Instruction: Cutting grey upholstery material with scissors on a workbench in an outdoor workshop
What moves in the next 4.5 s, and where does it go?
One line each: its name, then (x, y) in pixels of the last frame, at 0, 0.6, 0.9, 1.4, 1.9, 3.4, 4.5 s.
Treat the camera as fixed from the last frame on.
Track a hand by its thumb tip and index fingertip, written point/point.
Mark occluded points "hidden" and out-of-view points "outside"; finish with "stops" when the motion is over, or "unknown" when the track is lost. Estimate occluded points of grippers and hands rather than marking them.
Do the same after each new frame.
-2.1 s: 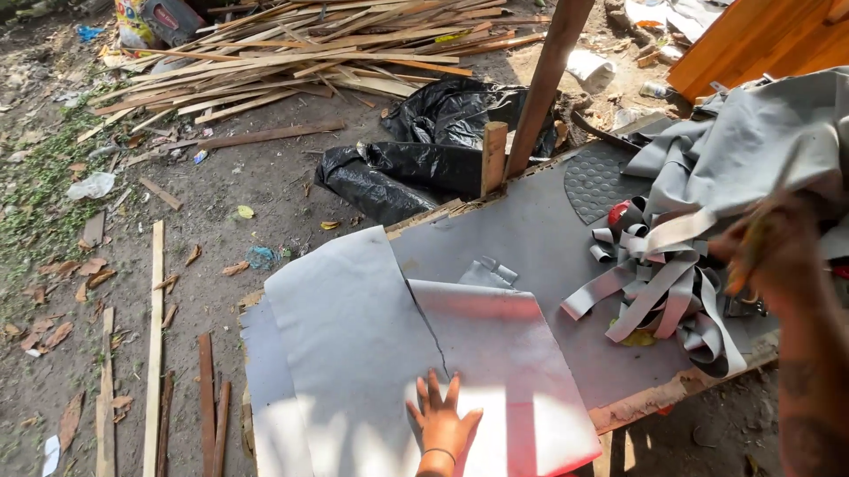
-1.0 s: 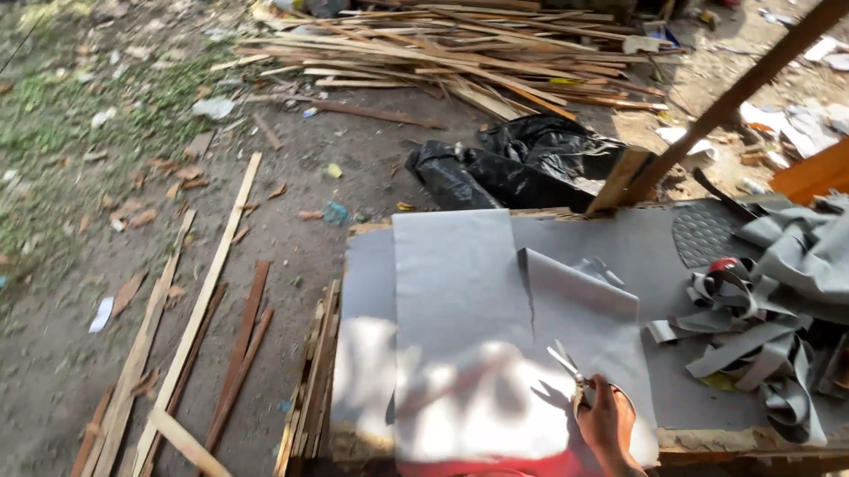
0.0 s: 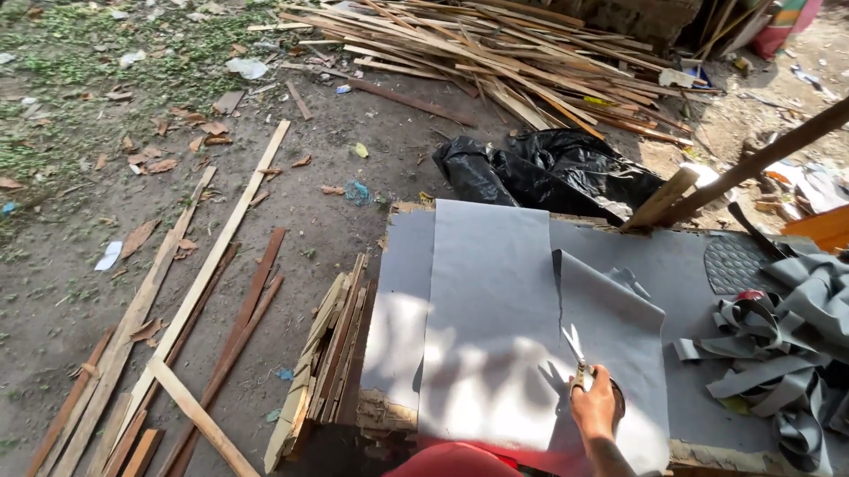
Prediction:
gold-handled scissors: (585, 372) (614, 342) (610, 313) outside outside (458, 446) (446, 377)
right hand: (578, 378)/(590, 371) (608, 346)/(618, 339) (603, 324)/(618, 313) outside outside (453, 432)/(449, 438) (445, 357)/(441, 366)

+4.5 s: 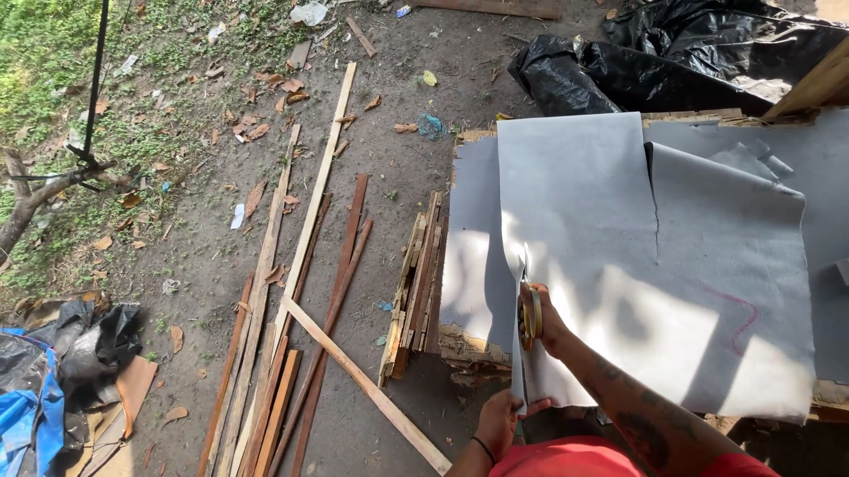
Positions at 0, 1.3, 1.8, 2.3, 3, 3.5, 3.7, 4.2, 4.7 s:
gold-handled scissors: (528, 302) (512, 256) (512, 240) (503, 238) (506, 213) (509, 186) (508, 180) (511, 152) (518, 125)
grey upholstery sheet with a slit: (650, 265) hidden hidden (635, 275) (633, 261) (631, 253) (632, 252) (632, 249) (623, 257)
right hand: (525, 283)/(523, 291) (510, 236)/(510, 252) (498, 221)/(504, 235) (493, 222)/(500, 238) (498, 200)/(503, 221) (501, 170)/(499, 197) (501, 164)/(499, 183) (506, 131)/(503, 153) (510, 109)/(508, 128)

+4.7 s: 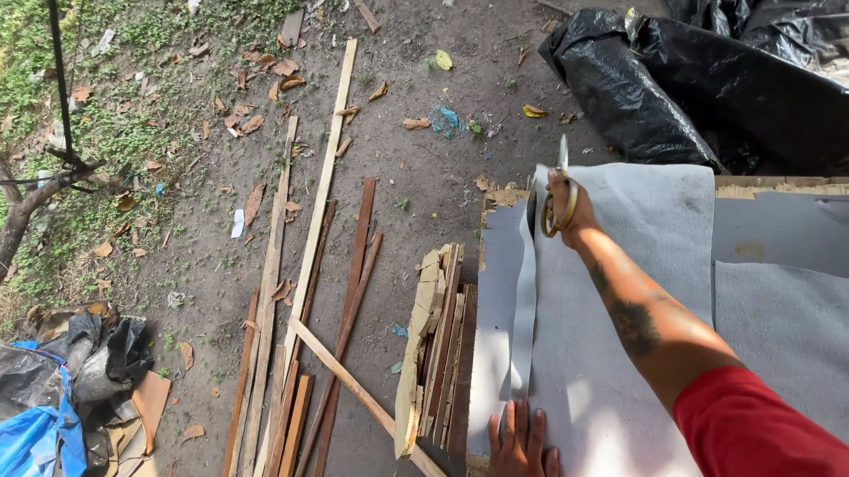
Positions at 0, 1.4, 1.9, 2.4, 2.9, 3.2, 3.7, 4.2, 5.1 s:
gold-handled scissors: (561, 188) outside outside outside outside outside outside outside outside
grey upholstery sheet with a slit: (696, 334) (696, 334) (658, 357) (727, 344) (766, 333) (779, 340) (770, 359) (763, 357) (770, 357)
narrow grey upholstery strip: (524, 302) outside outside outside outside outside outside outside hidden
left hand: (558, 446)/(540, 409) outside outside/(724, 465) outside/(822, 383) outside outside outside outside outside
right hand: (552, 169)/(546, 189) outside unknown

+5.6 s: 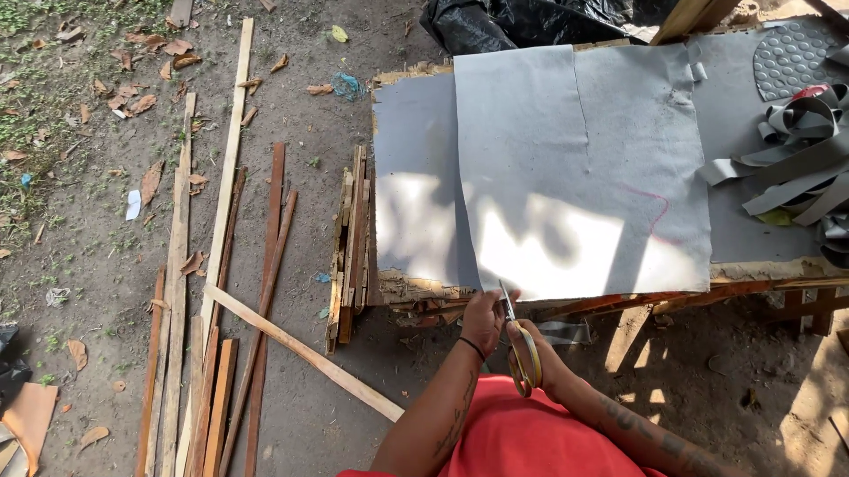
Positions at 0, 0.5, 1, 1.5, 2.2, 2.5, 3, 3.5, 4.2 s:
gold-handled scissors: (517, 339) (514, 312) (499, 288) (497, 249) (484, 199) (478, 185) (474, 199) (465, 185) (460, 155)
grey upholstery sheet with a slit: (584, 172) (584, 179) (577, 184) (581, 186) (578, 199) (577, 199) (577, 187) (570, 195) (567, 191)
left hand: (500, 288)/(495, 298) (496, 313)/(492, 324) (488, 317)/(491, 320) (489, 333)/(496, 319) (486, 362)/(491, 348) (493, 377)/(489, 366) (472, 301)/(470, 298) (485, 279)/(480, 252) (489, 277)/(482, 251)
right hand: (509, 323)/(503, 336) (509, 298)/(503, 304) (496, 275)/(491, 281) (495, 231)/(490, 240) (477, 178)/(477, 195) (469, 167)/(473, 184) (465, 178)/(465, 198) (458, 169)/(457, 184) (454, 141)/(454, 152)

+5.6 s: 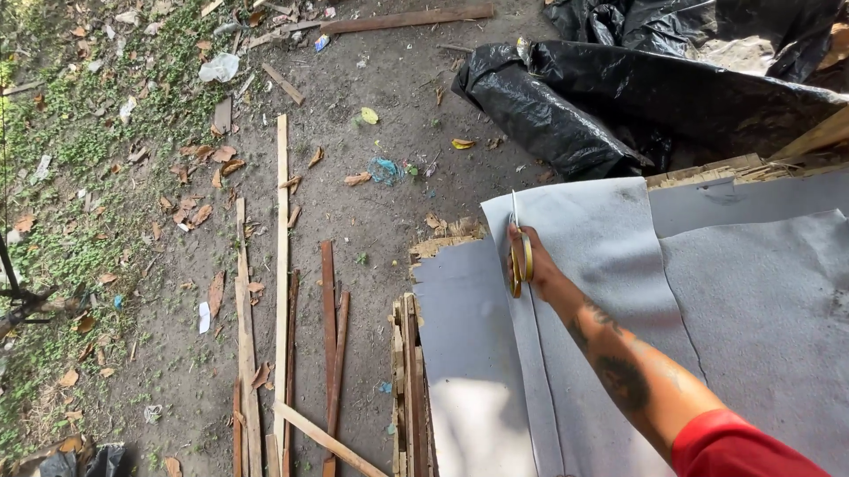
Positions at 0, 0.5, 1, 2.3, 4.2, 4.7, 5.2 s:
gold-handled scissors: (519, 248) (522, 223) (581, 286) outside hidden hidden outside
narrow grey upholstery strip: hidden hidden (529, 330) outside outside stops
right hand: (511, 222)/(508, 234) (507, 201)/(509, 207) (563, 279)/(561, 281) outside unknown

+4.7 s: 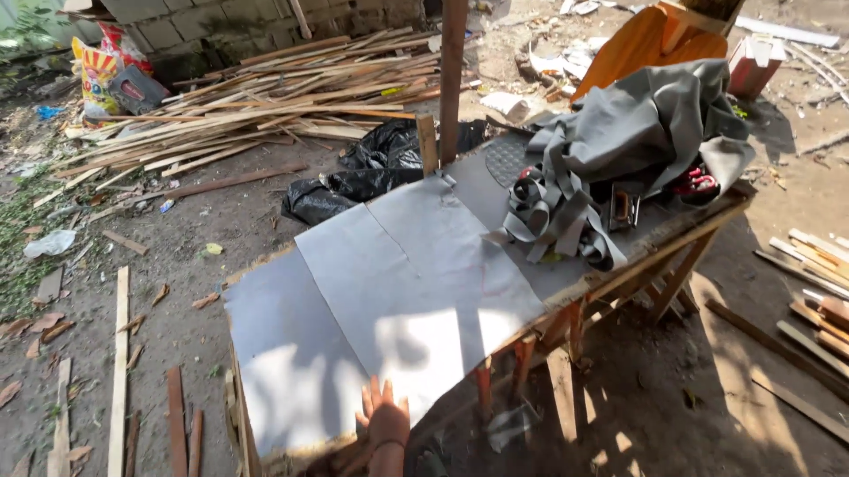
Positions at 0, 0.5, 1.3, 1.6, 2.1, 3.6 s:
gold-handled scissors: hidden outside (463, 476) outside (402, 462) (371, 427)
grey upholstery sheet with a slit: (418, 285) (418, 288) (414, 285) (408, 287) (406, 292) (403, 315)
left hand: (406, 399)/(390, 378) (396, 406)/(425, 431) (403, 411)/(409, 414) (394, 422)/(384, 432) (380, 427)/(388, 435) (374, 476)/(381, 475)

